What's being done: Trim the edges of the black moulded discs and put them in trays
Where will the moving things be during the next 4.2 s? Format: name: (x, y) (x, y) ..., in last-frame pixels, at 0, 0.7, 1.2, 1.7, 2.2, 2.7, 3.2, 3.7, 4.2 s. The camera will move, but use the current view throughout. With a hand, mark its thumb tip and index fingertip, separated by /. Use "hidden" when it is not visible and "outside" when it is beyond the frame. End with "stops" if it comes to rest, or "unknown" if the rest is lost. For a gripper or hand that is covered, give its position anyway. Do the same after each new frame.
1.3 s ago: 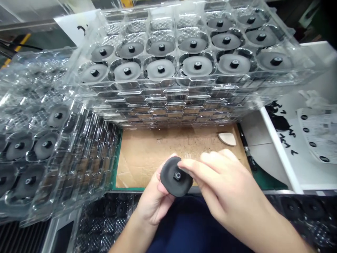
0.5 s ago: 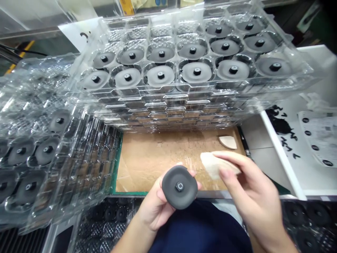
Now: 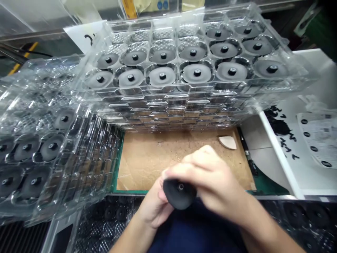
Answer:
black moulded disc: (180, 190) (174, 183) (173, 181) (173, 180) (174, 178) (168, 179) (168, 191) (186, 189) (154, 146)
cream wedge-shaped sponge: (201, 168) (176, 177) (190, 192) (160, 196) (176, 194) (186, 192) (189, 171) stops
left hand: (175, 192)/(185, 171) (174, 181)/(173, 158) (173, 190)/(173, 160) unknown
right hand: (189, 175)/(170, 179) (195, 180)/(183, 163) (192, 190)/(178, 187) (178, 187)/(161, 187) (189, 180)/(184, 178) (190, 187)/(178, 183) (197, 172)/(193, 160) (201, 207)/(192, 195) (208, 165)/(200, 170)

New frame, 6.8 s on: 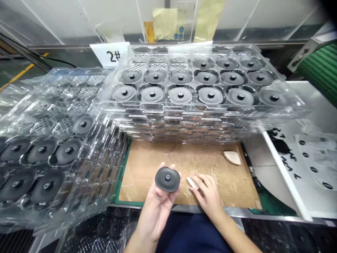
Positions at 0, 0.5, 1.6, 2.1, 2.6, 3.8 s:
black moulded disc: (167, 179) (177, 172) (177, 177) (178, 175) (189, 195) (206, 212)
cream wedge-shaped sponge: (193, 183) (192, 169) (190, 187) (204, 200) (191, 188) (194, 185)
left hand: (158, 185)/(164, 166) (176, 182)/(167, 162) (181, 182)/(168, 162) (174, 179)/(169, 162) (191, 194)/(188, 180) (202, 214)/(203, 188)
right hand: (193, 185)/(191, 176) (192, 186)/(183, 179) (193, 190)/(184, 182) (204, 182)/(198, 191) (192, 190)/(181, 189) (210, 186)/(195, 187)

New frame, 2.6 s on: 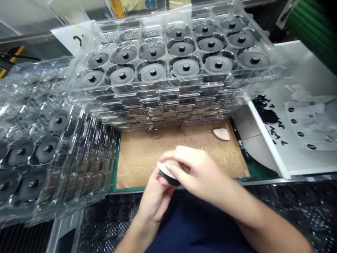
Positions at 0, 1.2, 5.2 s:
black moulded disc: (170, 176) (183, 188) (167, 190)
cream wedge-shaped sponge: (168, 169) (169, 165) (172, 160)
left hand: (172, 175)/(171, 163) (176, 190)/(184, 168) (168, 198)/(160, 167)
right hand: (169, 170)/(158, 172) (184, 163)/(169, 167) (180, 165)/(166, 164)

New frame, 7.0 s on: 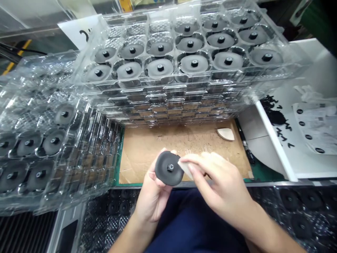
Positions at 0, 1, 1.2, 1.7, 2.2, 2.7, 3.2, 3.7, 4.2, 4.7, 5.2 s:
black moulded disc: (170, 168) (177, 164) (175, 183) (176, 182) (179, 185) (187, 196) (180, 195) (184, 192) (183, 185) (176, 168) (176, 169)
cream wedge-shaped sponge: (186, 169) (172, 177) (170, 172) (184, 172) (198, 183) (190, 176) (198, 207) (228, 177) (182, 174) (205, 162) (171, 188)
left hand: (173, 174)/(165, 153) (174, 176)/(174, 157) (178, 181)/(177, 163) (171, 195)/(177, 161) (163, 195)/(180, 162) (175, 200)/(190, 171) (172, 214)/(180, 169) (177, 209)/(180, 165) (180, 185)/(178, 159) (171, 173)/(172, 153) (180, 181)/(178, 161)
right hand: (187, 180)/(174, 176) (184, 177)/(170, 170) (176, 178)/(163, 174) (198, 178)/(179, 176) (194, 176)/(188, 171) (208, 185)/(192, 176) (204, 212)/(184, 209) (232, 177)/(222, 166) (201, 180)/(184, 172) (201, 162)/(195, 156) (182, 187)/(167, 179)

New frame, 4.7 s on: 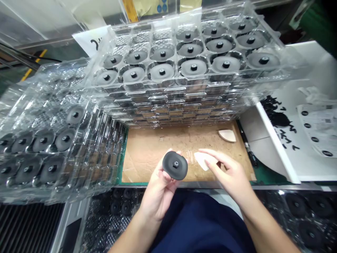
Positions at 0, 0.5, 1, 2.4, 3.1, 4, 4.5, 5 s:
black moulded disc: (175, 165) (175, 165) (187, 194) hidden (180, 165) (174, 185) (181, 186) (188, 190)
cream wedge-shaped sponge: (204, 160) (169, 180) hidden hidden (178, 177) (206, 166) (202, 171) (192, 175)
left hand: (170, 169)/(172, 151) (178, 176)/(177, 158) (180, 179)/(195, 181) unknown
right hand: (201, 161)/(195, 155) (179, 180)/(165, 173) (182, 187)/(172, 189) (202, 198)/(184, 205) (189, 180)/(174, 171) (205, 162)/(198, 157) (203, 167)/(197, 161) (194, 173)/(177, 177)

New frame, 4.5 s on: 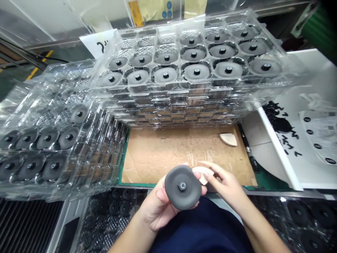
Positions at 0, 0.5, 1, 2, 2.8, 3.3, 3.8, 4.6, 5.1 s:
black moulded disc: (183, 187) (190, 192) (184, 184) hidden (169, 182) (178, 189) (176, 178) (174, 166) (172, 182)
cream wedge-shaped sponge: (203, 174) (194, 177) (170, 166) (169, 191) (195, 175) (181, 172) (162, 168) (199, 160) (171, 201)
left hand: (167, 193)/(188, 167) (183, 198)/(201, 176) (177, 190)/(189, 165) unknown
right hand: (204, 169)/(199, 163) (197, 175)/(179, 178) (190, 172)/(173, 171) (183, 195)/(165, 189) (197, 170)/(192, 167) (187, 179)/(169, 181) (186, 173)/(167, 172) (198, 166)/(190, 150) (177, 200)/(159, 198)

